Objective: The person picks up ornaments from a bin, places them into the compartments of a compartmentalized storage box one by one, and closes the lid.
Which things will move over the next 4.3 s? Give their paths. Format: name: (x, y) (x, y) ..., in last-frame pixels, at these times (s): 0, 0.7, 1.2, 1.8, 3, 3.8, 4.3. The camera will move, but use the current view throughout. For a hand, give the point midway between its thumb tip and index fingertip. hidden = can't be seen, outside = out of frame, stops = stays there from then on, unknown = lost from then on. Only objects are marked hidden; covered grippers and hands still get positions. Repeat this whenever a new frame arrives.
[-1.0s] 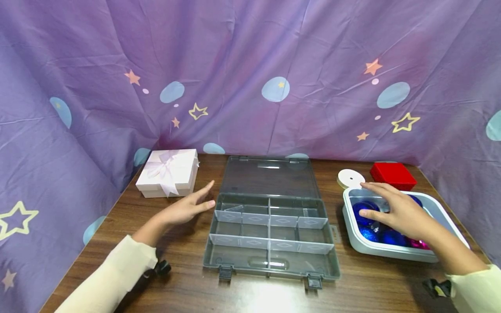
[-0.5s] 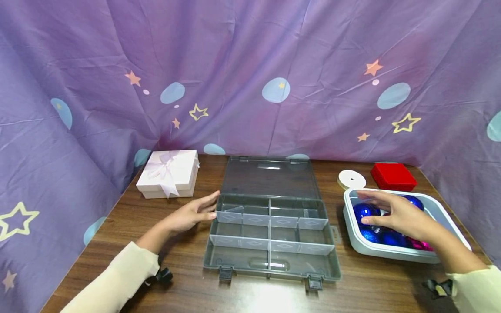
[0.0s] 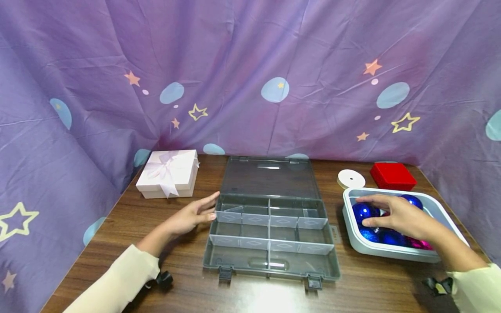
shiny blue ball ornament: (365, 214) (366, 205) (354, 195) (320, 188) (247, 197) (233, 203) (237, 207)
right hand: (361, 210) (367, 200) (354, 192) (322, 186) (251, 194) (237, 200) (238, 201)

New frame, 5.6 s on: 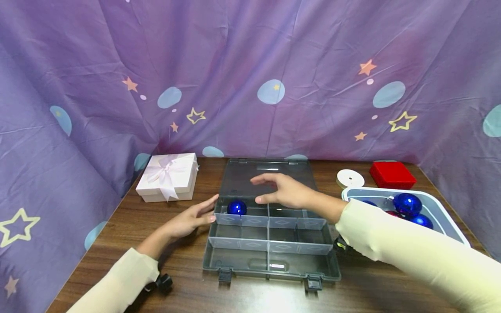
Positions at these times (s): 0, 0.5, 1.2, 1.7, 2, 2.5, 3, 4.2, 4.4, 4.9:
shiny blue ball ornament: (407, 204) (407, 204) (407, 204) (407, 204) (407, 204) (407, 204) (407, 204) (401, 205) (400, 204) (395, 199)
right hand: (260, 189) (281, 185) (315, 185) (349, 186) (369, 188) (394, 189) (406, 193) (405, 199) (404, 199) (400, 194)

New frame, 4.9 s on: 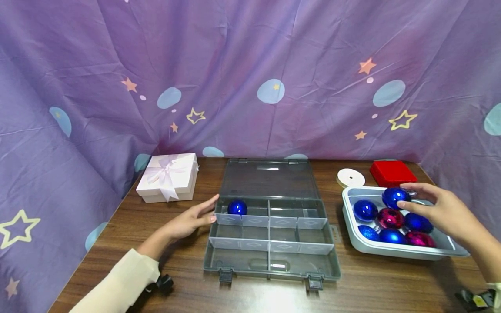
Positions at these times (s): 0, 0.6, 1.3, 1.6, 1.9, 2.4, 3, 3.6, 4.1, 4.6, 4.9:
shiny blue ball ornament: (396, 198) (378, 190) (346, 185) (325, 185) (308, 190) (281, 202) (264, 205) (258, 211) stops
right hand: (401, 193) (384, 185) (353, 181) (332, 181) (315, 186) (287, 198) (272, 202) (274, 204) (283, 202) (297, 200) (306, 200)

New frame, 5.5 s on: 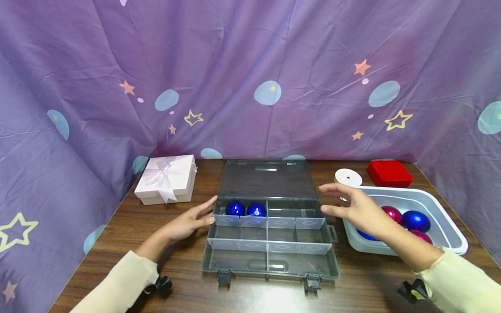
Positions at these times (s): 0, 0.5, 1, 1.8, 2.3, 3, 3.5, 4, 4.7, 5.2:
shiny blue ball ornament: (362, 210) (362, 210) (362, 210) (362, 210) (357, 209) (356, 210) (357, 208) (361, 203) (353, 190) (318, 191)
right hand: (324, 197) (344, 196) (358, 196) (356, 204) (353, 208) (350, 207) (352, 203) (357, 197) (349, 185) (316, 185)

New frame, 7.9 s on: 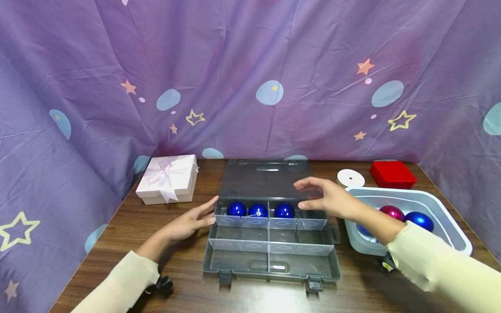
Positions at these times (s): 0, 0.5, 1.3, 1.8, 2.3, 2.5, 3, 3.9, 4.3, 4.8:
glittery blue ball ornament: (366, 229) (366, 229) (366, 229) (366, 229) (368, 223) (367, 224) (365, 224) (367, 216) (369, 211) (367, 203)
right hand: (302, 195) (322, 195) (354, 198) (368, 206) (362, 215) (360, 217) (359, 221) (365, 212) (367, 205) (367, 198)

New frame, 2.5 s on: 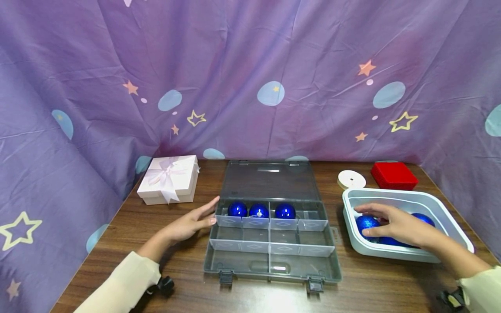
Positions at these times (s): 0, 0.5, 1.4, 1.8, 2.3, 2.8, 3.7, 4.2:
glittery blue ball ornament: (368, 225) (366, 226) (368, 217) (370, 212) (369, 204) (358, 199) (325, 196) (312, 202)
right hand: (361, 219) (360, 222) (366, 213) (368, 206) (368, 199) (358, 193) (325, 193) (312, 201)

